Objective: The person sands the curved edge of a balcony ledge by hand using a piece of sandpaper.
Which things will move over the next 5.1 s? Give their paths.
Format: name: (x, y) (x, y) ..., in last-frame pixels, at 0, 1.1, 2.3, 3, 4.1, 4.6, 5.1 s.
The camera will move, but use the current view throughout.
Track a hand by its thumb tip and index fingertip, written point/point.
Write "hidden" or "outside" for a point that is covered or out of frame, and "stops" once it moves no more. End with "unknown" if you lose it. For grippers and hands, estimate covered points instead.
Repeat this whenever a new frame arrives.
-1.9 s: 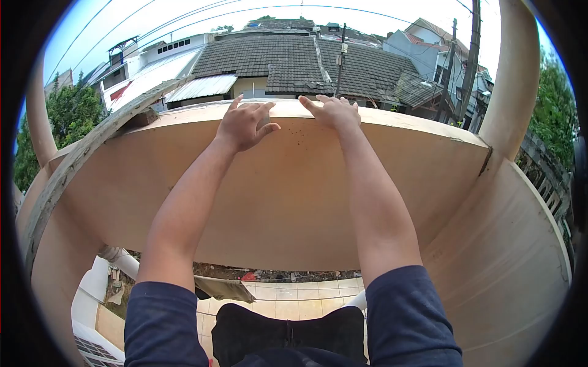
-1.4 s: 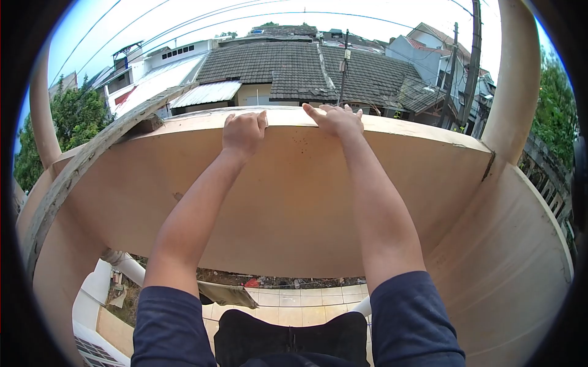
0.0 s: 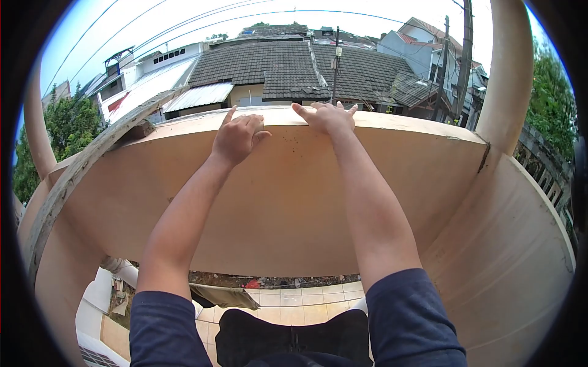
left hand: (268, 133)/(262, 117) (287, 131)/(282, 118) (281, 132)/(257, 121) (279, 113)/(251, 123) (286, 115)/(254, 119) (293, 115)/(257, 121) (292, 111)/(260, 119)

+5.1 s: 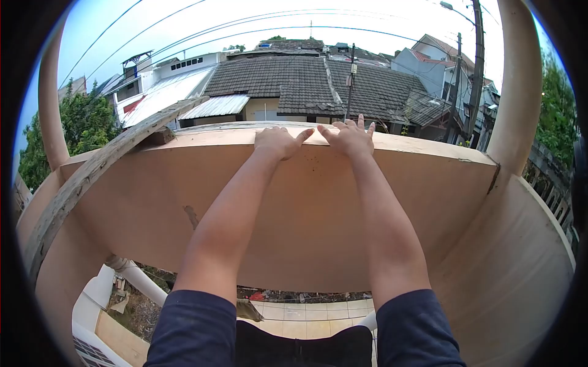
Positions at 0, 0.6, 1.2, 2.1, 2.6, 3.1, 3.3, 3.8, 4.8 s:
small piece of sandpaper: hidden (304, 138) (306, 136) (297, 135) (295, 134) (299, 135) (291, 138) (306, 134) (311, 134)
left hand: (313, 131)/(281, 136) (321, 139)/(295, 135) (311, 128)/(308, 135) (285, 116)/(288, 115) (282, 114)/(273, 105) (286, 113)/(269, 105) (284, 114)/(272, 105) (285, 112)/(271, 108) (285, 116)/(276, 122)

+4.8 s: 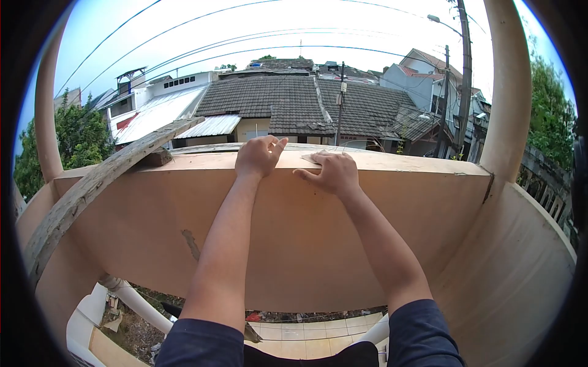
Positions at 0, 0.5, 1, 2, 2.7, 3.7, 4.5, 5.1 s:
small piece of sandpaper: (312, 158) (312, 159) (318, 158) (320, 159) (321, 157) (321, 162) (332, 157) (323, 154)
left hand: (286, 139)/(276, 146) (284, 143)/(275, 147) (284, 142)/(274, 147) (285, 141)/(275, 146) (282, 141)/(272, 145) (282, 144)/(269, 144) (280, 142)/(267, 130) (282, 145)/(262, 126)
right hand: (294, 177)/(311, 158) (296, 173)/(318, 159) (305, 179)/(319, 159) (317, 178)/(326, 160) (312, 178)/(330, 163) (317, 175)/(325, 153) (323, 162)/(334, 161) (313, 159)/(325, 163)

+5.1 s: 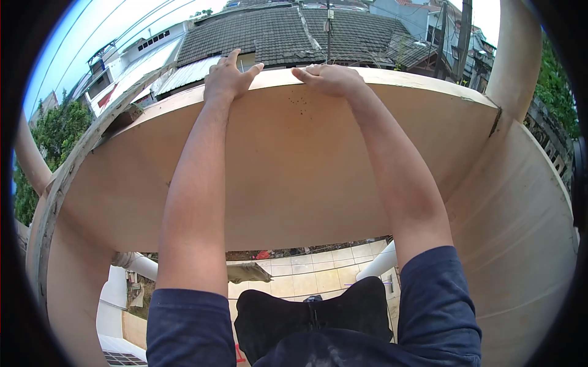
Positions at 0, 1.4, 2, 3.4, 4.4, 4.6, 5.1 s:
left hand: (257, 66)/(233, 50) (264, 56)/(235, 53) (265, 63)/(240, 63) (263, 61)/(242, 66) (262, 62)/(245, 71) stops
right hand: (295, 75)/(311, 79) (276, 69)/(299, 71) (283, 74)/(302, 78) (278, 76)/(301, 74) (273, 75)/(302, 76) (275, 73)/(294, 79) (277, 78)/(296, 80)

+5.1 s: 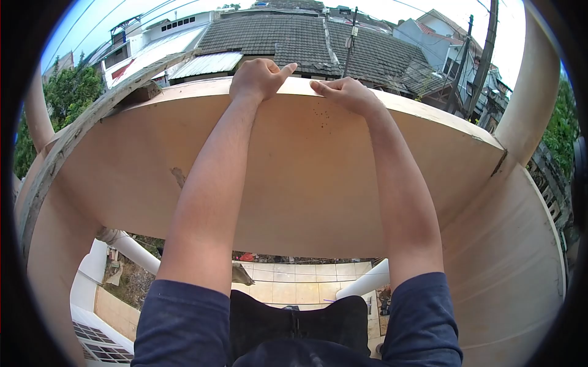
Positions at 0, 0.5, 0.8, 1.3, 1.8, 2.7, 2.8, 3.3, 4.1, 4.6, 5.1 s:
small piece of sandpaper: hidden hidden (317, 86) (323, 88) (311, 82) hidden hidden hidden (302, 84) stops
left hand: (294, 68)/(277, 78) (294, 69)/(274, 81) (293, 71)/(274, 70) (294, 70)/(274, 70) (290, 65)/(274, 72) (274, 56)/(271, 68) (276, 58)/(273, 70) (278, 59)/(272, 70) (290, 85)/(288, 79) (290, 84)/(302, 79) (310, 90)/(295, 86)
right hand: (307, 88)/(322, 93) (300, 87)/(323, 86) (306, 90)/(316, 88) (307, 98)/(319, 87) (296, 83)/(306, 87) (302, 72)/(318, 94) (292, 89)/(323, 95) (280, 79)/(303, 102) (310, 67)/(324, 73) (305, 91)/(321, 66) (316, 76)/(328, 66)

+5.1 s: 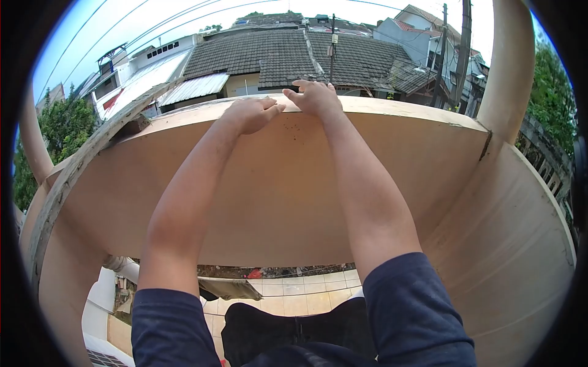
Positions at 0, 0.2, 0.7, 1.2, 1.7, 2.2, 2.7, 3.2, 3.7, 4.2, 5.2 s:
left hand: (278, 108)/(267, 105) (276, 99)/(260, 106) (275, 104)/(274, 104) (281, 104)/(277, 105) (279, 101)/(277, 105) (279, 103)/(276, 103) (279, 104)/(272, 102) (266, 99)/(262, 100) (266, 105)/(262, 108) (280, 113)/(272, 105) (275, 95)/(251, 103)
right hand: (283, 93)/(296, 81) (284, 95)/(297, 81) (287, 95)/(296, 82) (286, 96)/(298, 83) (287, 98)/(300, 87) (288, 95)/(301, 91) (290, 95)/(301, 94) (289, 94)/(302, 93) (290, 92)/(305, 86) (282, 78)/(312, 45) (283, 78)/(320, 53)

